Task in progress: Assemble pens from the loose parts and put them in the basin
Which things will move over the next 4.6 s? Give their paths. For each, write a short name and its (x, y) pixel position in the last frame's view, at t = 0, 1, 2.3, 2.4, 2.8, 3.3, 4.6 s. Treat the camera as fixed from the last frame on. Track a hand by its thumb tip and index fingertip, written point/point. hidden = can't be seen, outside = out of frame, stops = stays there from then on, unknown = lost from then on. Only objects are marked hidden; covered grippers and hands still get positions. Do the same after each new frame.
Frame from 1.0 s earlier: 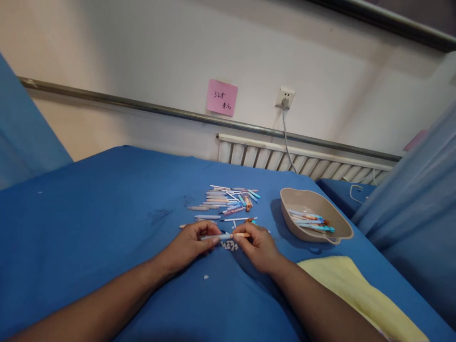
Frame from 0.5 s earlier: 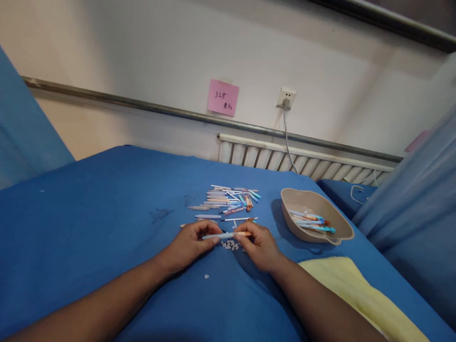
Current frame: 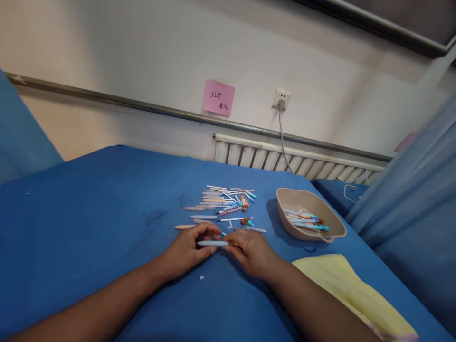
left hand: (216, 251)/(221, 236) (202, 219)/(202, 214) (194, 214)/(193, 210) (194, 215)/(194, 211) (196, 220)/(198, 217) (201, 225)/(203, 224) (198, 227)/(202, 226)
right hand: (227, 249)/(221, 246) (279, 203)/(275, 202) (240, 236)/(239, 239) (240, 236)/(239, 238) (239, 236)/(239, 239) (238, 213)/(232, 209) (226, 204)/(225, 204)

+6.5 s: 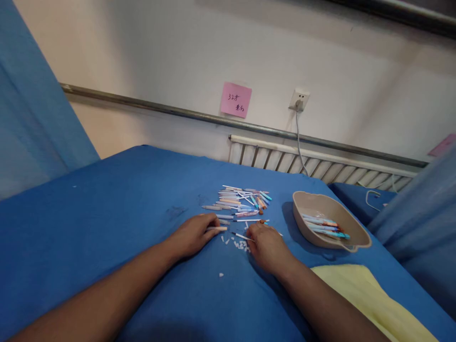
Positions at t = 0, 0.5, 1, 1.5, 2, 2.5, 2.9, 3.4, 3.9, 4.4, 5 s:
peach pen front barrel: (217, 229) (219, 227) (220, 227) (219, 231) (222, 238) (215, 223) (217, 227) stops
white pen refill with blue tip: (244, 237) (242, 228) (241, 228) (236, 234) (236, 242) (240, 229) (257, 232) (255, 230) (255, 230) (253, 229) (250, 228)
left hand: (223, 229)/(219, 231) (225, 227)/(225, 229) (226, 228)/(227, 231) (229, 235)/(229, 229) (236, 246)/(236, 226) (224, 226)/(220, 225) (223, 231)/(220, 231) stops
right hand: (252, 241)/(249, 238) (253, 229)/(249, 230) (252, 228)/(248, 230) (244, 233)/(241, 232) (241, 237)/(236, 232) (246, 229)/(247, 234) (266, 230)/(267, 236) (262, 229)/(260, 233) (263, 229)/(260, 230) (261, 228)/(258, 229) (256, 230)/(255, 230)

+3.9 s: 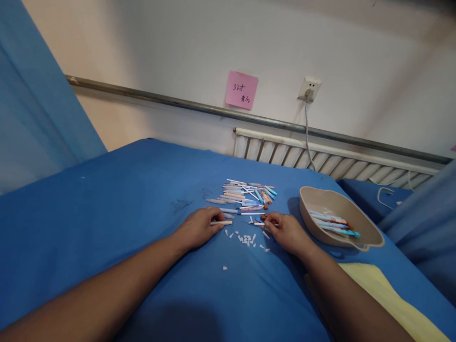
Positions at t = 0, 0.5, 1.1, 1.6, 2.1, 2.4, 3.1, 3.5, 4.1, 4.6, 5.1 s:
peach pen front barrel: (222, 223) (221, 222) (221, 223) (222, 223) (222, 224) (223, 217) (224, 219) (224, 219) (225, 221) (233, 234) (238, 239)
white pen refill with blue tip: (259, 224) (257, 223) (254, 223) (249, 223) (246, 220) (249, 219) (248, 222) (249, 221) (247, 222) (248, 232) (252, 237)
left hand: (227, 224)/(224, 225) (227, 224)/(225, 224) (227, 224)/(224, 224) (226, 224)/(225, 224) (228, 224)/(229, 220) (227, 218)/(230, 218) (227, 221)/(233, 221) (228, 221)/(234, 220) (229, 222)/(234, 222) (240, 236)/(242, 237) (242, 244)/(246, 246)
right hand: (267, 223)/(264, 225) (265, 223)/(263, 224) (261, 224)/(259, 225) (255, 224)/(253, 225) (253, 222)/(251, 224) (256, 221)/(254, 223) (255, 224)/(253, 225) (257, 223)/(254, 224) (256, 224)/(252, 225) (247, 229)/(242, 222) (283, 210)/(248, 209)

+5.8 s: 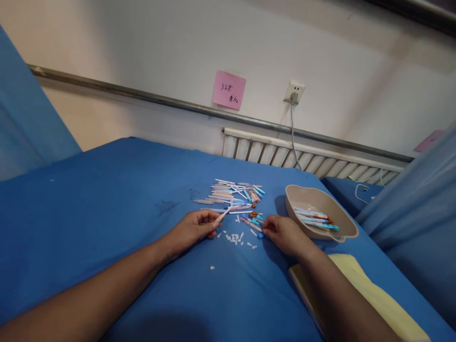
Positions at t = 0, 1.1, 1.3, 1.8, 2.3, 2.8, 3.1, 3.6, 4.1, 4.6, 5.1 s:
peach pen front barrel: (219, 219) (218, 217) (218, 217) (218, 217) (217, 216) (212, 220) (212, 220) (206, 218) (206, 217) (215, 217) (219, 224)
white pen refill with blue tip: (227, 211) (226, 207) (226, 207) (226, 207) (225, 207) (223, 206) (223, 206) (217, 200) (218, 200) (224, 209) (232, 217)
pale blue pen rear barrel: hidden hidden hidden hidden hidden (235, 209) (235, 209) (235, 209) (234, 206) (248, 212) (245, 217)
left hand: (225, 223)/(225, 222) (221, 220)/(222, 218) (221, 220)/(222, 219) (221, 220)/(222, 219) (220, 219)/(221, 218) (220, 218)/(220, 219) (220, 218)/(220, 218) (215, 213)/(216, 215) (214, 212)/(215, 213) (220, 221)/(220, 218) (224, 226)/(228, 225)
right hand: (266, 231)/(264, 232) (269, 216)/(266, 218) (268, 216)/(267, 220) (261, 220)/(260, 222) (258, 220)/(255, 220) (259, 221)/(253, 216) (258, 222)/(252, 220) (259, 219)/(255, 218) (239, 208)/(237, 205) (255, 210)/(249, 216) (254, 214)/(250, 222)

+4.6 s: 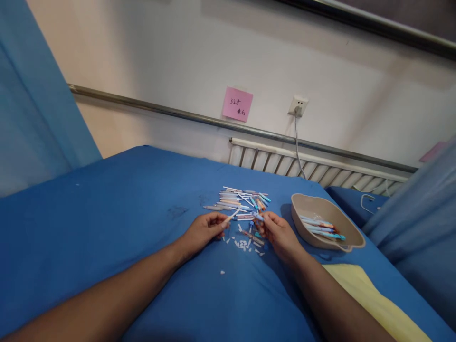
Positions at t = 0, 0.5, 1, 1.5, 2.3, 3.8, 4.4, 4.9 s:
peach pen front barrel: (226, 221) (231, 228) (228, 233) (231, 237) (231, 235) (225, 233) (238, 240) (219, 232)
white pen refill with blue tip: (234, 214) (242, 222) hidden hidden hidden hidden hidden hidden
pale blue pen rear barrel: (259, 217) (256, 221) (249, 230) (247, 235) (245, 234) (249, 233) (256, 231) (234, 209)
left hand: (231, 225)/(231, 222) (235, 230)/(238, 229) (234, 236)/(241, 236) (237, 239)/(240, 241) (235, 233)/(229, 237) (236, 237)/(238, 238) (242, 246)/(240, 248) (231, 220)/(229, 223)
right hand: (264, 215)/(258, 222) (263, 219)/(259, 228) (258, 227)/(253, 230) (250, 239)/(245, 235) (250, 238)/(245, 237) (250, 238)/(247, 231) (247, 236)/(248, 235) (269, 215)/(264, 219)

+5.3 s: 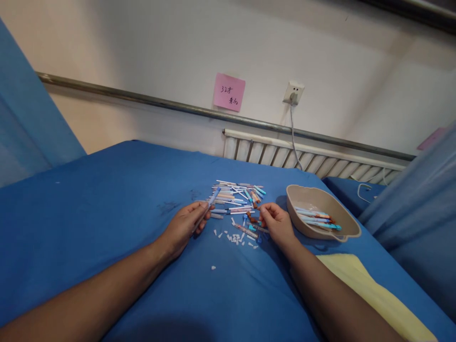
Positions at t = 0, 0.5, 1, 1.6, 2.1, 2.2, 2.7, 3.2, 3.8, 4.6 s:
peach pen front barrel: (202, 219) (209, 215) (215, 219) (217, 225) (217, 227) (217, 227) (217, 228) (217, 228) (217, 227) (218, 233)
pale blue pen rear barrel: (214, 197) (220, 201) (225, 211) (228, 220) (229, 222) (229, 222) (228, 224) (228, 223) (228, 223) (231, 229)
left hand: (209, 204)/(214, 212) (216, 209)/(214, 219) (222, 217)/(218, 224) (225, 227)/(222, 231) (224, 229)/(224, 232) (224, 229)/(224, 232) (223, 230)/(224, 232) (223, 229)/(223, 232) (223, 229)/(224, 232) (225, 234)/(223, 241)
right hand: (260, 207)/(259, 211) (253, 215)/(250, 211) (248, 226)/(245, 220) (250, 218)/(247, 215) (251, 219)/(246, 216) (251, 219)/(246, 215) (251, 220)/(245, 216) (251, 221)/(245, 217) (252, 220)/(244, 216) (247, 221)/(250, 229)

